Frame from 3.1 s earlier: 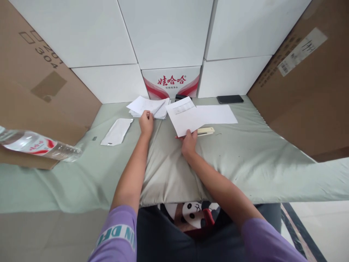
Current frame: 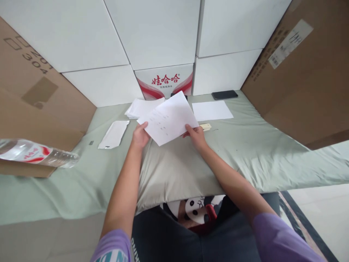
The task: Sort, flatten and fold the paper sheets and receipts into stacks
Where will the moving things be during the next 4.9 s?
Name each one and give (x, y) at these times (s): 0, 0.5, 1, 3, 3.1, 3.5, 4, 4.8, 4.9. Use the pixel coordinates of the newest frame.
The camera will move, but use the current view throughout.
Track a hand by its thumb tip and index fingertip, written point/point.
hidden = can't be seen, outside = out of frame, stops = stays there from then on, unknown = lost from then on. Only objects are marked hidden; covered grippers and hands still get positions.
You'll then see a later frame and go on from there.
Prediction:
white paper sheets with sparse writing: (169, 119) (173, 144) hidden (187, 154) (187, 154) (188, 154) (189, 154) stops
cream stapler: (204, 127) (204, 127) (204, 127) hidden (199, 129) (198, 129) (200, 129) (202, 128) (203, 128)
left hand: (144, 120)/(150, 118) (160, 122)/(159, 125) unknown
right hand: (185, 124)/(184, 127) (181, 132)/(179, 128) (217, 109)/(215, 109) unknown

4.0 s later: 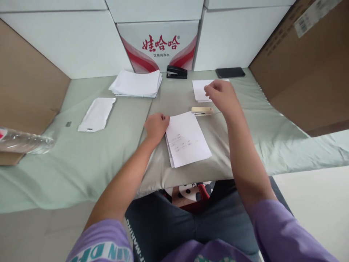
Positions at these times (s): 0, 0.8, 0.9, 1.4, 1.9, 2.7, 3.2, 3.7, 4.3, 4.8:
white paper sheets with sparse writing: (187, 139) (187, 140) (188, 141) (193, 142) (192, 141) (186, 139) (159, 95) (222, 71) (217, 83) (215, 85)
left hand: (165, 117)/(164, 123) (166, 119)/(165, 125) (167, 119)/(165, 125) (168, 127)/(166, 131) (169, 126)/(166, 131) (165, 121)/(162, 125) (131, 97)/(131, 101) (149, 105)/(149, 107) (149, 106)/(151, 110) (150, 106)/(151, 112)
right hand: (208, 87)/(207, 93) (193, 97)/(192, 97) (193, 98)/(192, 98) (195, 100)/(191, 98) (193, 100)/(189, 99) (197, 92)/(192, 90) (180, 98)/(177, 101) (229, 76)/(227, 67) (228, 94)/(220, 89) (228, 95)/(220, 94)

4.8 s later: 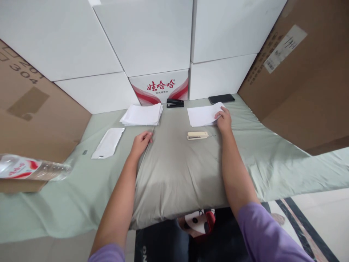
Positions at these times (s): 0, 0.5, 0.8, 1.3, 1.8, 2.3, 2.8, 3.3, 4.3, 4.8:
white paper sheets with dense handwriting: hidden hidden hidden (142, 114) (144, 114) (153, 125) (172, 112) (172, 112) (171, 119) (173, 120)
left hand: (151, 134)/(153, 137) (152, 134)/(153, 137) (150, 134)/(152, 136) (155, 126)/(151, 116) (148, 121)/(150, 124) (163, 138)/(165, 137) (157, 125)/(155, 117) (153, 121)/(155, 121) (138, 116)/(139, 114) (138, 117)/(136, 113)
right hand: (220, 119)/(213, 119) (218, 122)/(211, 118) (230, 112)/(229, 103) (155, 142)/(153, 144) (162, 133)/(161, 132) (165, 127)/(165, 126) (177, 124)/(178, 118) stops

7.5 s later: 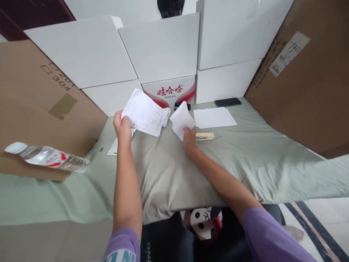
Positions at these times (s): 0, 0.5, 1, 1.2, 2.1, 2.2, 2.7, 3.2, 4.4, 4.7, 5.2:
white paper sheets with dense handwriting: (182, 120) (170, 139) (176, 137) (177, 136) (174, 138) (174, 139) (176, 135) (175, 125) (176, 156) (183, 156) (185, 157)
left hand: (126, 120)/(126, 114) (148, 132)/(147, 134) (159, 133)/(159, 136) (161, 133)/(159, 135) (160, 136)/(159, 133) (159, 134)/(159, 133) (163, 135)/(163, 136) (160, 132)/(162, 130) (168, 137)/(169, 140) (175, 139)/(174, 139) (173, 142)/(177, 142)
right hand: (185, 128)/(186, 123) (191, 139)/(190, 139) (188, 142)/(181, 134) (186, 137)/(185, 136) (193, 140)/(193, 141) (193, 140)/(194, 142) (193, 137)/(193, 139) (186, 134)/(185, 135) (206, 124)/(206, 124) (214, 122)/(214, 123) (209, 122)/(208, 124)

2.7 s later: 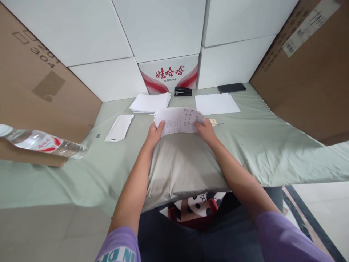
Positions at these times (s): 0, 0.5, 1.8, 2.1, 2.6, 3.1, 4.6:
white paper sheets with dense handwriting: (178, 121) (177, 109) (177, 143) (183, 143) (186, 143) (187, 144) (203, 151)
cream stapler: (213, 122) (213, 122) (213, 122) (213, 122) (213, 122) (202, 123) (205, 122)
left hand: (164, 121)/(163, 122) (161, 117)/(162, 115) (169, 123)/(169, 126) (176, 125)/(175, 125) (174, 128)/(178, 128) (174, 128)/(176, 125) (183, 144)/(185, 148)
right hand: (196, 123)/(195, 125) (189, 119)/(187, 121) (211, 109)/(210, 109) (218, 107)/(218, 108) (213, 107)/(212, 109) (194, 114)/(193, 113) (200, 114)/(195, 115)

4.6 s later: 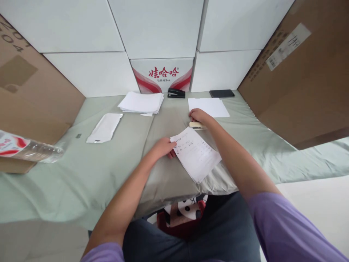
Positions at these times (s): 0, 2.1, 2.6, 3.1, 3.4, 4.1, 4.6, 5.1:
white paper sheets with dense handwriting: (195, 154) (194, 157) (194, 157) (194, 157) (193, 158) (189, 149) (174, 121) hidden
cream stapler: (197, 125) (208, 123) (208, 123) (205, 125) (205, 124) stops
left hand: (176, 146)/(178, 151) (201, 113)/(198, 117) (194, 112)/(196, 115) (190, 132)/(188, 124) (191, 134)/(185, 127) (181, 127)/(182, 129) (154, 112)/(153, 111) (155, 112)/(153, 110)

